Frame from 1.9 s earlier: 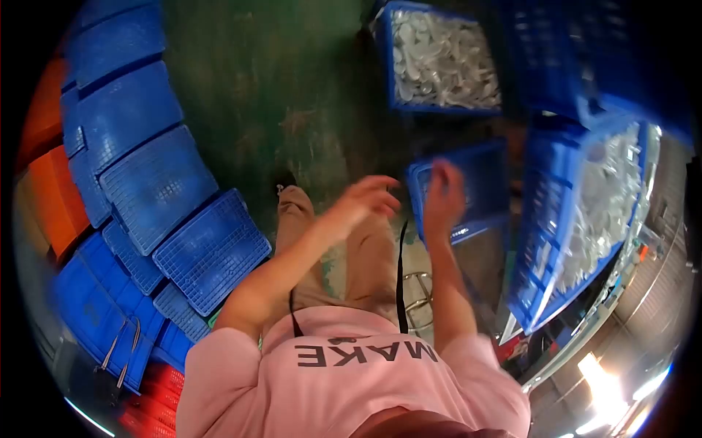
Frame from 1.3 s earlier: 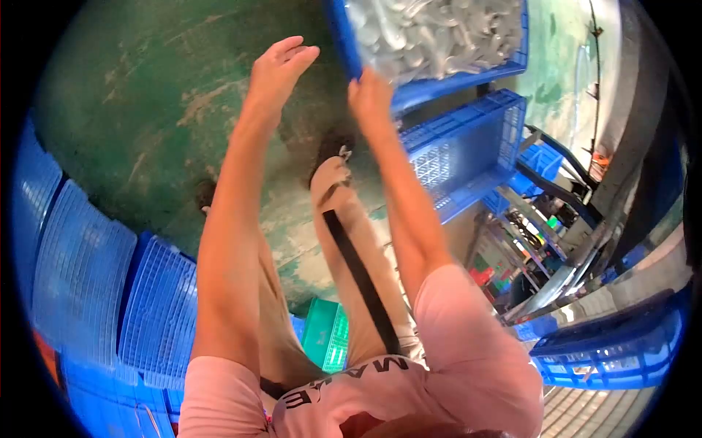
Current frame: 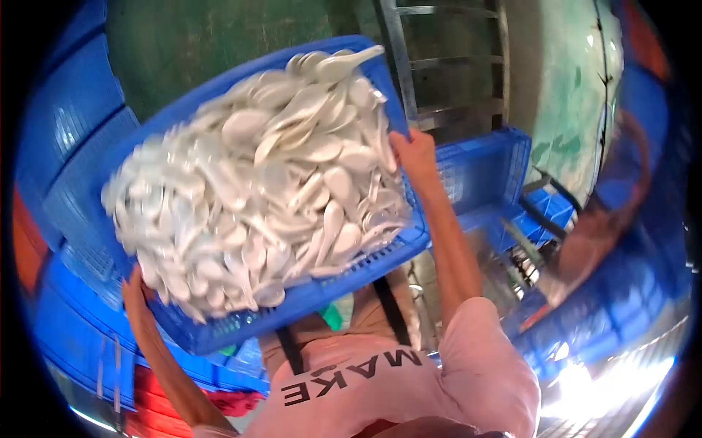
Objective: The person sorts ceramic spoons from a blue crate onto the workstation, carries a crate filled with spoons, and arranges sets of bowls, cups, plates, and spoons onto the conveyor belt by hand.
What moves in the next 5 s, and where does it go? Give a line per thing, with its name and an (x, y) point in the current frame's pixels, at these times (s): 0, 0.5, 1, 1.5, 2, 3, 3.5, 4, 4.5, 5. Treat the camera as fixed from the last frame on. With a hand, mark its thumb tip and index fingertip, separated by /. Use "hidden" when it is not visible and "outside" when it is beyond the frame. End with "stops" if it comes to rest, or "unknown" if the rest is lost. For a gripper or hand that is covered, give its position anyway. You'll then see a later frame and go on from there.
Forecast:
blue crate of white spoons: (263, 192) (348, 282) (326, 329) (318, 337) (340, 307) (489, 365) (513, 388) (503, 389) (557, 353) (557, 353)
left hand: (136, 265)/(141, 271) (115, 247)/(124, 261) (105, 226)/(111, 235) (111, 178)/(110, 192) (121, 184)/(125, 196) (131, 323)/(134, 336) (165, 408)/(167, 418) (147, 437)/(122, 394) (536, 369)/(576, 358) (538, 228)/(538, 206)
right hand: (394, 136)/(398, 146) (474, 245)/(470, 242) (469, 325)/(466, 309) (450, 330)/(439, 327) (503, 296)/(497, 290) (599, 238)/(606, 236) (538, 313)/(541, 308) (505, 326)/(508, 320) (517, 360)/(519, 356) outside

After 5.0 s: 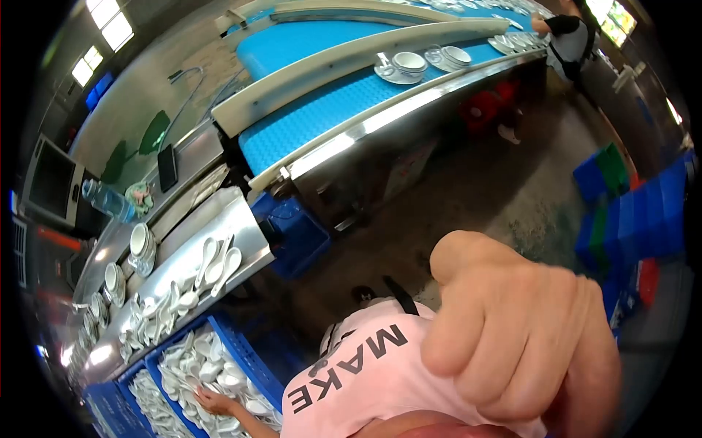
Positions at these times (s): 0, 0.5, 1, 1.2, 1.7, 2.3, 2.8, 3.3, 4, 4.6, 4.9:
patterned plate, bowl and cup set: (401, 68) (401, 68) (401, 68) (401, 68) (362, 87) (263, 136) (174, 207) (176, 213) stops
white ceramic spoon: hidden hidden hidden hidden hidden hidden hidden (127, 326) (166, 254) hidden hidden
left hand: (201, 390)/(198, 388) (203, 389)/(196, 393) (203, 393)/(200, 389) (202, 391)/(199, 387) (198, 373)/(194, 385) (196, 378)/(191, 387) (183, 358)/(180, 359) (123, 325)/(121, 320) (159, 261)/(159, 262) (126, 283)/(125, 281) (113, 343)/(115, 351)
right hand: (514, 399)/(510, 429) outside (273, 401)/(272, 394) (288, 225)/(288, 220) (387, 82)/(394, 78) (284, 124)/(281, 110) (182, 189)/(177, 180) (242, 130)/(242, 122) (296, 124)/(296, 121) stops

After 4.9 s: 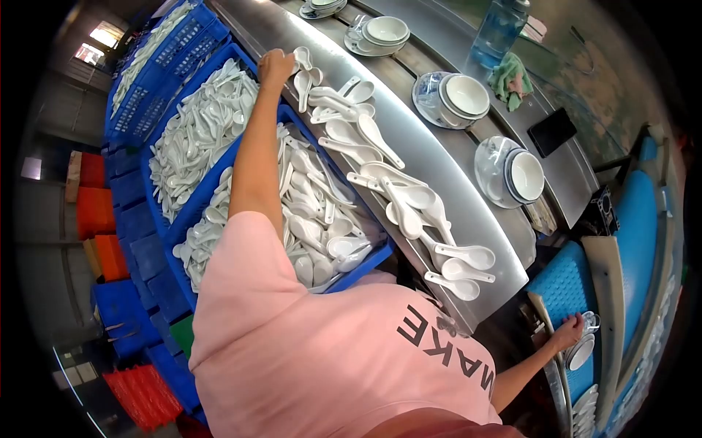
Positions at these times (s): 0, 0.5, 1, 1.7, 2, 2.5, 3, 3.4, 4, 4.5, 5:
patterned plate, bowl and cup set: (580, 343) (583, 340) (580, 331) (581, 347) (578, 348) (577, 348) (573, 335) (573, 335) (573, 335) (568, 315) (567, 295)
white ceramic spoon: (283, 66) (288, 49) (303, 33) hidden hidden hidden hidden hidden hidden hidden hidden
white ceramic spoon: hidden (362, 133) (362, 133) (445, 207) (470, 215) stops
white ceramic spoon: hidden hidden hidden hidden (451, 189) (452, 189) (448, 183) (457, 189) (460, 191) (454, 189) (433, 128)
left hand: (295, 55)/(284, 56) (297, 52)/(288, 48) (289, 37)/(291, 27) (439, 191)/(452, 194) (454, 194)/(447, 186) (455, 193)/(450, 185) (444, 186)/(442, 178) (459, 192)/(450, 184) (461, 195)/(450, 186) (453, 186)/(454, 179) (437, 121)/(441, 110)
right hand: (575, 319)/(577, 314) (572, 319)/(578, 314) (570, 314)/(576, 305) (574, 330)/(578, 323) (575, 334)/(578, 327) (575, 336)/(579, 328) (558, 347)/(564, 344) (476, 277)/(480, 270) (487, 314)/(488, 305) (572, 341)/(579, 343) (571, 319)/(582, 310)

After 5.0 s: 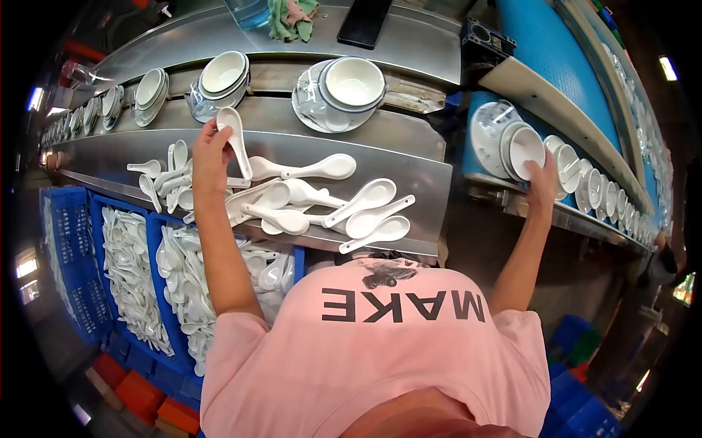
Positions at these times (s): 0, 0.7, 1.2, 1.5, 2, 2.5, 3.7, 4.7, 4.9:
patterned plate, bowl and cup set: (507, 142) (382, 102) stops
white plate, bowl and glass set: (562, 168) (562, 168) (538, 150) (525, 143) (420, 102) (224, 71) stops
white plate, bowl and glass set: (589, 187) (589, 187) (589, 187) (589, 187) (589, 187) (589, 187) (406, 94) (384, 87) (384, 87)
white plate, bowl and glass set: (607, 197) (607, 197) (607, 197) (607, 197) (607, 197) (607, 197) (607, 197) (523, 141) (499, 134)
white ceramic spoon: (324, 168) (324, 168) (324, 168) (324, 168) (324, 168) (324, 168) (297, 120) (216, 97) (216, 97)
white ceramic spoon: (233, 136) (240, 143) (252, 141) (253, 141) (288, 134) hidden hidden hidden hidden
left hand: (228, 128)/(227, 115) (231, 142)/(231, 132) (237, 142)/(239, 142) (239, 141)/(238, 141) (276, 131)/(271, 131) (305, 162)/(303, 151) (293, 134)/(298, 123) (267, 178)/(273, 164) (265, 176)/(267, 166)
right hand: (529, 162)/(534, 144) (449, 98)/(448, 86) (558, 154)/(554, 134) (545, 152)/(543, 133) (454, 103)/(447, 82) (570, 135)/(567, 114) (439, 89)/(433, 73) (540, 140)/(535, 116) (527, 127)/(526, 110)

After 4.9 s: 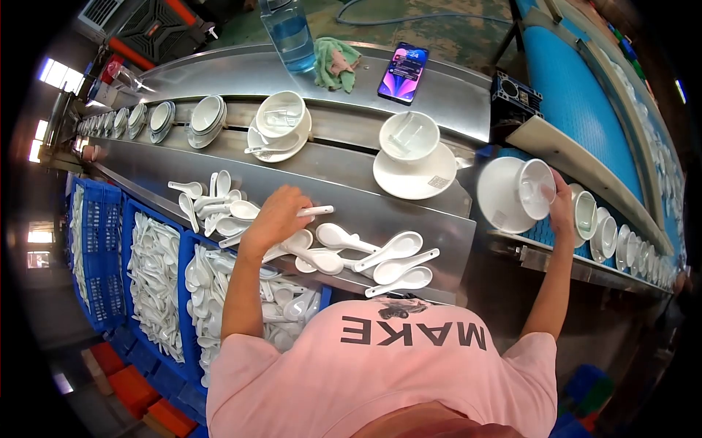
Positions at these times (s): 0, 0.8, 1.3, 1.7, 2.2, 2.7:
white plate, bowl and glass set: (414, 155) (414, 155) (294, 120) (260, 110) stops
white plate, bowl and glass set: (516, 194) (426, 165) stops
white plate, bowl and glass set: (581, 215) (581, 215) (581, 215) (534, 190) (501, 182) (400, 151)
small bunch of white ceramic spoons: (309, 211) (282, 193) (272, 123) (249, 150) (269, 170) (291, 140)
left hand: (305, 219)/(308, 210) (278, 163)/(282, 164) (257, 97)/(260, 99) (241, 130)/(240, 131) (270, 134)/(273, 133) (296, 113)/(297, 111)
right hand: (541, 186)/(542, 170) (444, 151)/(435, 138) (325, 170)/(308, 163) (559, 174)/(552, 165) (529, 177)/(530, 158) (431, 142)/(423, 124)

